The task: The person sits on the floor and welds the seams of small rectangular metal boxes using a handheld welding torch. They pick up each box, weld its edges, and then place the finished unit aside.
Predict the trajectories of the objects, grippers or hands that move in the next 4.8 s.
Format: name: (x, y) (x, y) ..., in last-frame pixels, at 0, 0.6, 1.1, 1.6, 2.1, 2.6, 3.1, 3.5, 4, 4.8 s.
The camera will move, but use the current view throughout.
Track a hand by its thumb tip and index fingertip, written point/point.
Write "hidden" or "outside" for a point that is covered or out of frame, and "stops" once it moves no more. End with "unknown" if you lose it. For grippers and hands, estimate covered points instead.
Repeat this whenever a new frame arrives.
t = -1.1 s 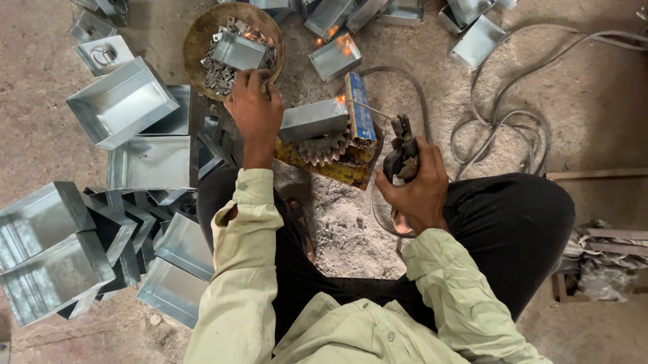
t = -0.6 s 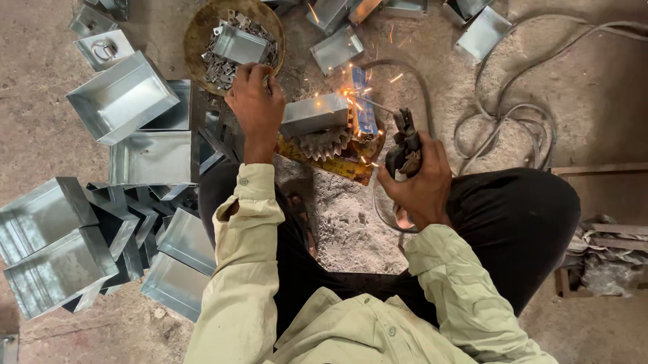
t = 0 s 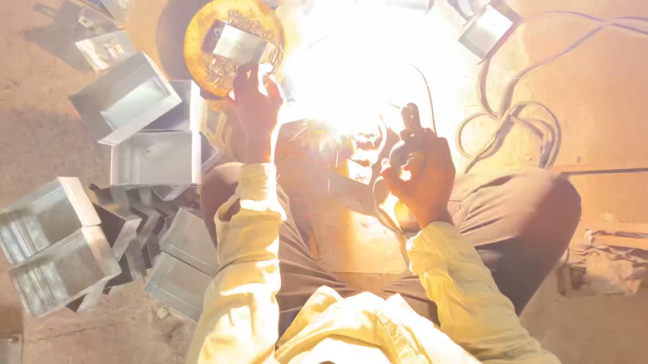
small rectangular metal box: (314, 110) (314, 107) (307, 94) (304, 98) (302, 98) (304, 101) (299, 102) (302, 88) (303, 88) (317, 108)
black welding electrode holder with rod: (407, 144) (420, 141) (419, 148) (399, 148) (395, 149) (391, 151) (405, 144) (411, 140) (416, 140) (397, 144)
left hand: (271, 78)/(262, 66) (308, 119)/(301, 93) (305, 96)/(300, 94) (301, 98)/(297, 101) (303, 95)/(302, 102) (296, 87)/(288, 94) (276, 96)/(278, 107) (298, 88)/(300, 90) (309, 108)/(313, 103) (309, 92)/(312, 78)
right hand: (386, 162)/(415, 131) (393, 155)/(431, 123) (389, 161)/(429, 134) (377, 165)/(409, 133) (376, 167)/(406, 134) (372, 169)/(402, 135) (379, 163)/(412, 132) (386, 156)/(423, 127) (390, 155)/(427, 125) (377, 161)/(410, 128)

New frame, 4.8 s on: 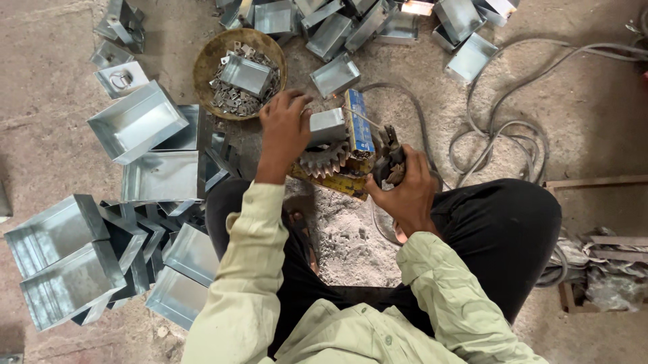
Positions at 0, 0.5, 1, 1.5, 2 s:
small rectangular metal box: (315, 128) (307, 131) (307, 131) (311, 130) (310, 116)
black welding electrode holder with rod: (389, 160) (383, 159) (382, 159) (406, 154) (399, 156)
left hand: (307, 114)/(310, 102) (278, 113)/(275, 100) (276, 114)/(278, 104) (324, 135)/(316, 110) (306, 114)/(301, 111)
right hand: (372, 176)/(401, 145) (366, 179)/(393, 147) (365, 180)/(394, 146) (382, 166)/(413, 139) (378, 170)/(409, 141)

